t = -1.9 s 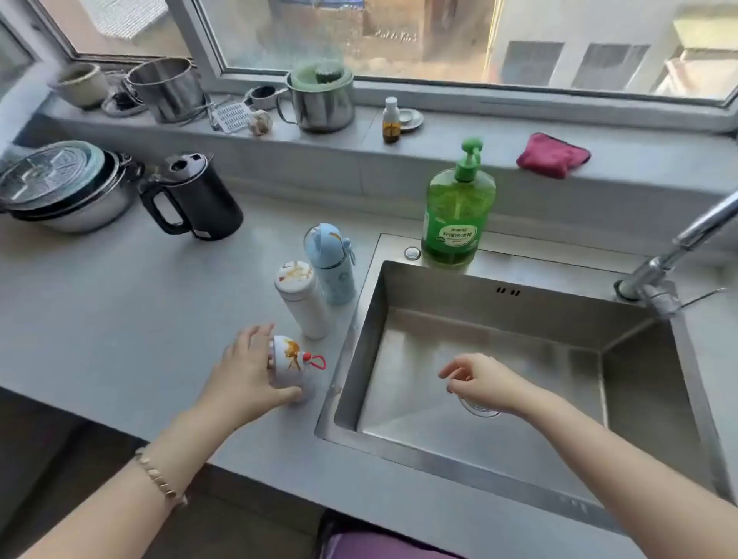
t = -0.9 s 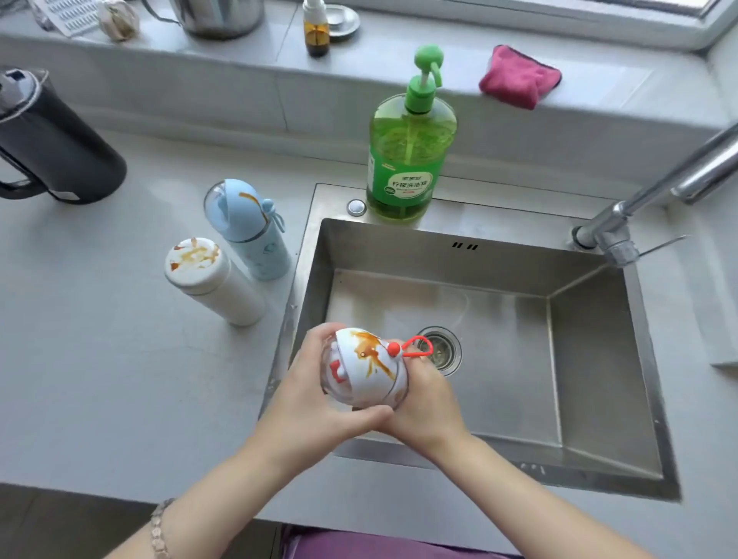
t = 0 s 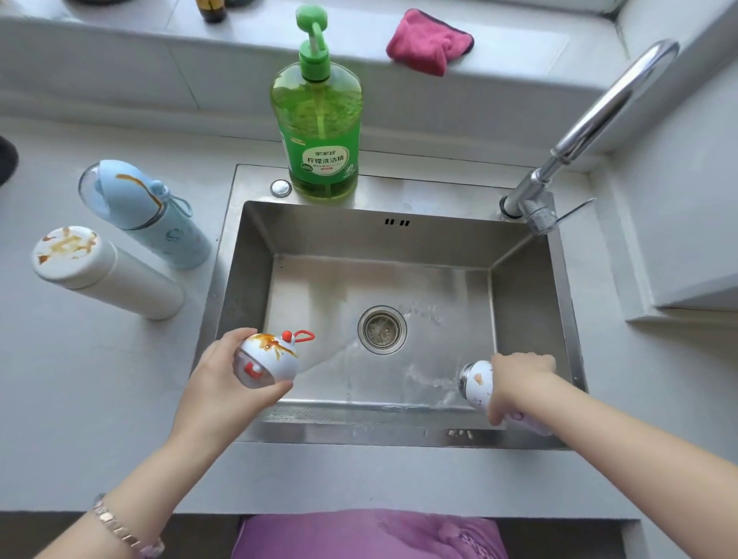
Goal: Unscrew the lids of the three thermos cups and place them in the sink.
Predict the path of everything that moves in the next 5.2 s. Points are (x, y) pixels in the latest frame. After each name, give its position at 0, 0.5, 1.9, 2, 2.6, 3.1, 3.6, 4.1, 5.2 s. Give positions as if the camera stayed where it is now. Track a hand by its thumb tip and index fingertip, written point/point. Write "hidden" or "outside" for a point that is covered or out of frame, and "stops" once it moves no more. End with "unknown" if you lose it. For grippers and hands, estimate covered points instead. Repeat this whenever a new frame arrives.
white domed lid with red loop: (266, 358) (263, 341) (303, 341) stops
small white patterned thermos cup: (498, 394) (415, 349) (341, 359) stops
tall white thermos cup: (134, 286) (134, 286) (134, 286) (135, 287) (319, 365) (469, 367) (538, 365) (239, 298) (152, 297)
flat white stained lid: (73, 256) (73, 256) (73, 256) (83, 253) (256, 344) (294, 373) (250, 389) (110, 372) (141, 365)
light blue domed lid: (121, 194) (121, 194) (121, 194) (121, 194) (121, 194) (121, 194) (121, 194) (121, 194) (144, 196)
left hand: (290, 386)/(265, 336) (283, 357)/(256, 314) (117, 289)/(48, 220) (125, 287)/(78, 231) (302, 416)/(268, 314) (322, 402)/(311, 348) (275, 410)/(258, 369) (134, 384)/(111, 348) (152, 227)/(142, 160)
right hand: (493, 413)/(498, 372) (401, 374)/(410, 328) (283, 318)/(276, 307) (274, 325)/(268, 315) (276, 411)/(277, 317) (468, 385)/(450, 340) (521, 385)/(516, 346) (212, 330)/(222, 272) (295, 342)/(279, 331)

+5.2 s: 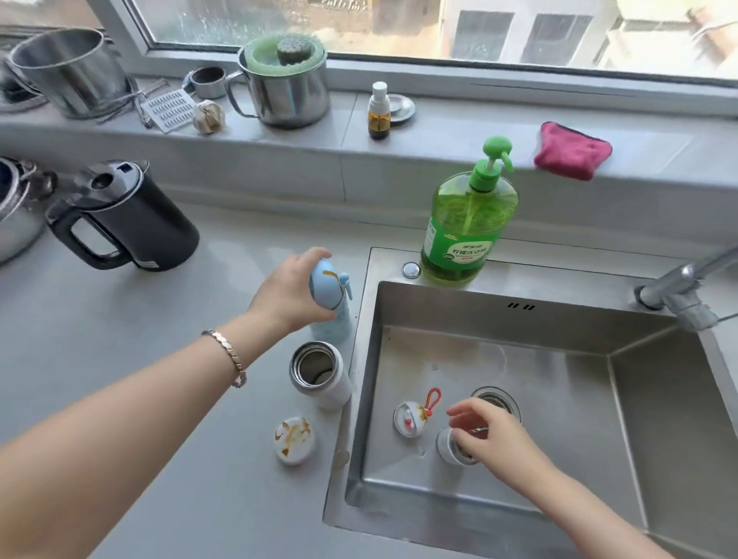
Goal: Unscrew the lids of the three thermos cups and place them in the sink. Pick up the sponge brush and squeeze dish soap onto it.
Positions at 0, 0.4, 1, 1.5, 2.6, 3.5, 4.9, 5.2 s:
light blue thermos cup: (332, 320) (334, 319) (386, 316) (656, 489) (490, 370) (350, 314) stops
light blue domed lid: (326, 285) (318, 286) (372, 282) (464, 395) (280, 274) (286, 359) hidden hidden
left hand: (333, 313)/(329, 254) (327, 315)/(323, 260) (388, 316)/(378, 261) (503, 434)/(477, 370) (328, 302)/(262, 241) (297, 373)/(272, 335) outside outside
right hand: (454, 434)/(445, 423) (375, 364)/(369, 337) (361, 335)/(377, 293) (659, 524)/(652, 466) (460, 383)/(474, 328) (370, 351)/(368, 310) unknown

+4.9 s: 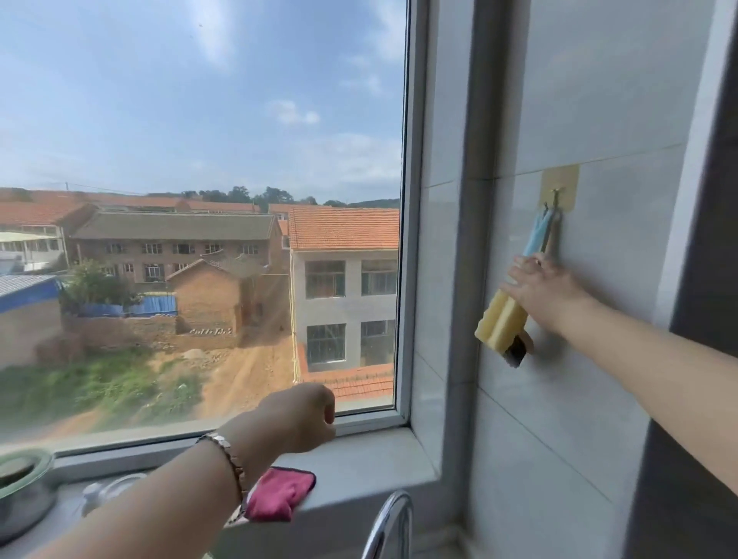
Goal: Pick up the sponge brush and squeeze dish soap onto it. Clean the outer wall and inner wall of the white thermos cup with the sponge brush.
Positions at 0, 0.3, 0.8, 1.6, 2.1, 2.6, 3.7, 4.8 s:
yellow sponge brush with blue handle: (504, 317) (493, 286) outside outside outside outside outside outside
left hand: (334, 420)/(334, 416) (328, 426)/(330, 423) outside (185, 526)/(188, 538) (185, 528)/(188, 540) (184, 531)/(189, 540) outside outside
right hand: (526, 293)/(505, 281) (530, 254)/(533, 261) outside outside outside outside outside outside

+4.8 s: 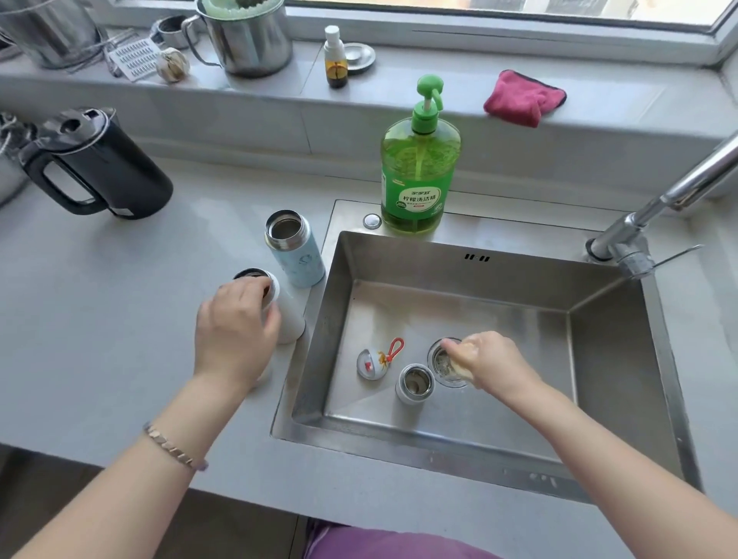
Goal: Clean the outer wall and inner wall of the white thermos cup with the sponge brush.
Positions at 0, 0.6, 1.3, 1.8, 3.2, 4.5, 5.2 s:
tall white thermos cup: (277, 309) (370, 338) (438, 365) (457, 348) (471, 339) (456, 371) (475, 364)
yellow sponge brush with blue handle: (461, 361) (487, 367) (528, 360) (521, 336) (471, 346) (492, 358) (543, 352)
left hand: (268, 309)/(263, 292) (342, 326)/(338, 325) (397, 354)/(404, 358) (425, 349)/(434, 346) (438, 367)/(440, 344) (433, 400)/(436, 383) (439, 394)/(451, 365)
right hand: (444, 340)/(462, 373) (466, 371)/(470, 374) (515, 371)/(515, 358) (539, 377)/(530, 347) (496, 374)/(471, 363) (508, 379)/(523, 412) (540, 372)/(525, 383)

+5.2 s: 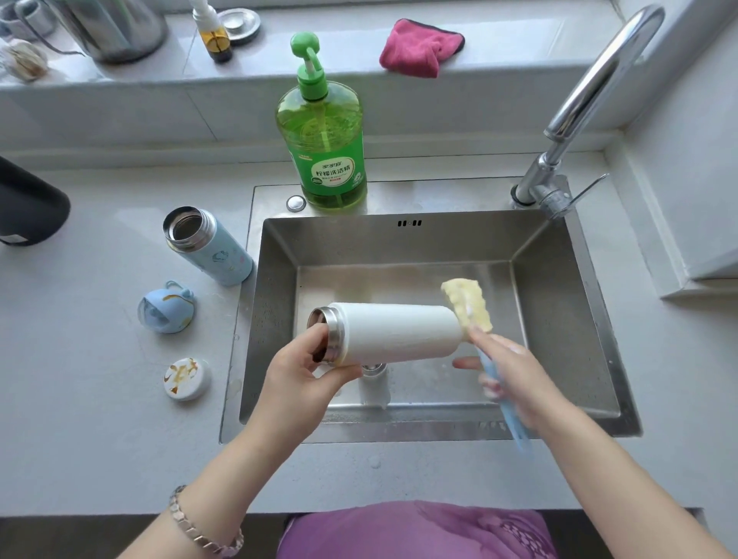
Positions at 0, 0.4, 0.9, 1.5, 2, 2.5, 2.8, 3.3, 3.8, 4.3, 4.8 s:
tall white thermos cup: (389, 333) (413, 352) (365, 332) (364, 327) (365, 317) (367, 332) (377, 338) (377, 338) (393, 334) (406, 346) (384, 326)
yellow sponge brush with blue handle: (467, 307) (469, 307) (426, 310) (394, 314) (433, 292) (409, 297) (415, 303) (381, 303) (455, 313) (457, 289) (368, 330)
left hand: (362, 370)/(364, 340) (373, 391)/(374, 351) (341, 349)/(350, 358) (335, 344)/(346, 348) (347, 340)/(350, 329) (350, 363)/(342, 365) (354, 365)/(338, 371) (353, 361)/(340, 367) (358, 364)/(345, 366) (375, 376)/(370, 359) (352, 349)/(360, 342)
right hand: (465, 327)/(455, 340) (460, 332)/(448, 341) (451, 360)/(440, 332) (429, 362)/(413, 332) (456, 339)/(439, 309) (440, 338)/(420, 319) (441, 332)/(421, 318) (429, 341)/(407, 328) (466, 328)/(454, 337) (459, 323)/(450, 333) (427, 378)/(406, 347)

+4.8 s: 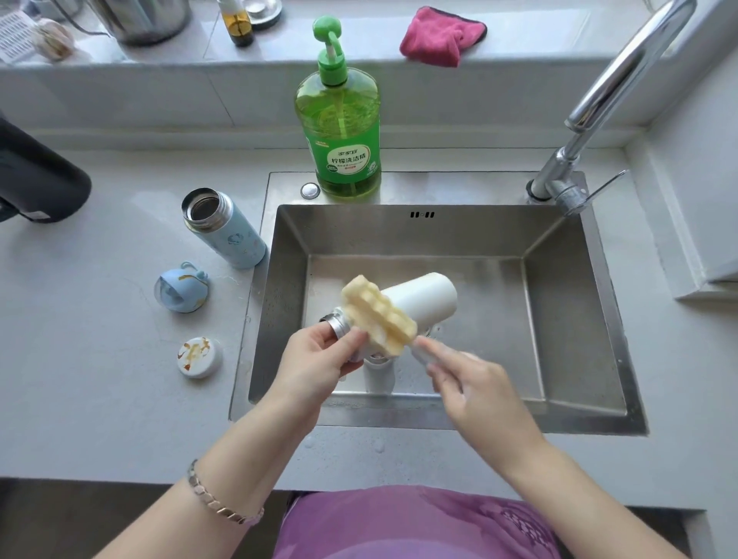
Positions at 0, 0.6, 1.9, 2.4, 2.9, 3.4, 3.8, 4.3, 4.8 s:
tall white thermos cup: (394, 311) (386, 319) (379, 316) (383, 335) (400, 329) (395, 339) (371, 304) (377, 314) (382, 322)
yellow sponge brush with blue handle: (378, 315) (397, 302) (404, 295) (420, 310) (458, 285) (416, 247) (455, 285) (420, 282) (429, 288)
left hand: (362, 332)/(370, 326) (369, 335)/(353, 348) (355, 337)/(359, 332) (350, 349)/(356, 342) (347, 332)/(355, 326) (387, 374)/(382, 315) (378, 349)/(358, 287) (372, 353)/(361, 303) (377, 363)/(365, 309)
right hand: (434, 364)/(414, 333) (449, 344)/(434, 316) (450, 347)/(432, 317) (464, 347)/(443, 329) (456, 306)/(443, 329) (404, 322)/(415, 306) (493, 333)/(479, 304) (459, 337)/(446, 309) (460, 341)/(448, 317)

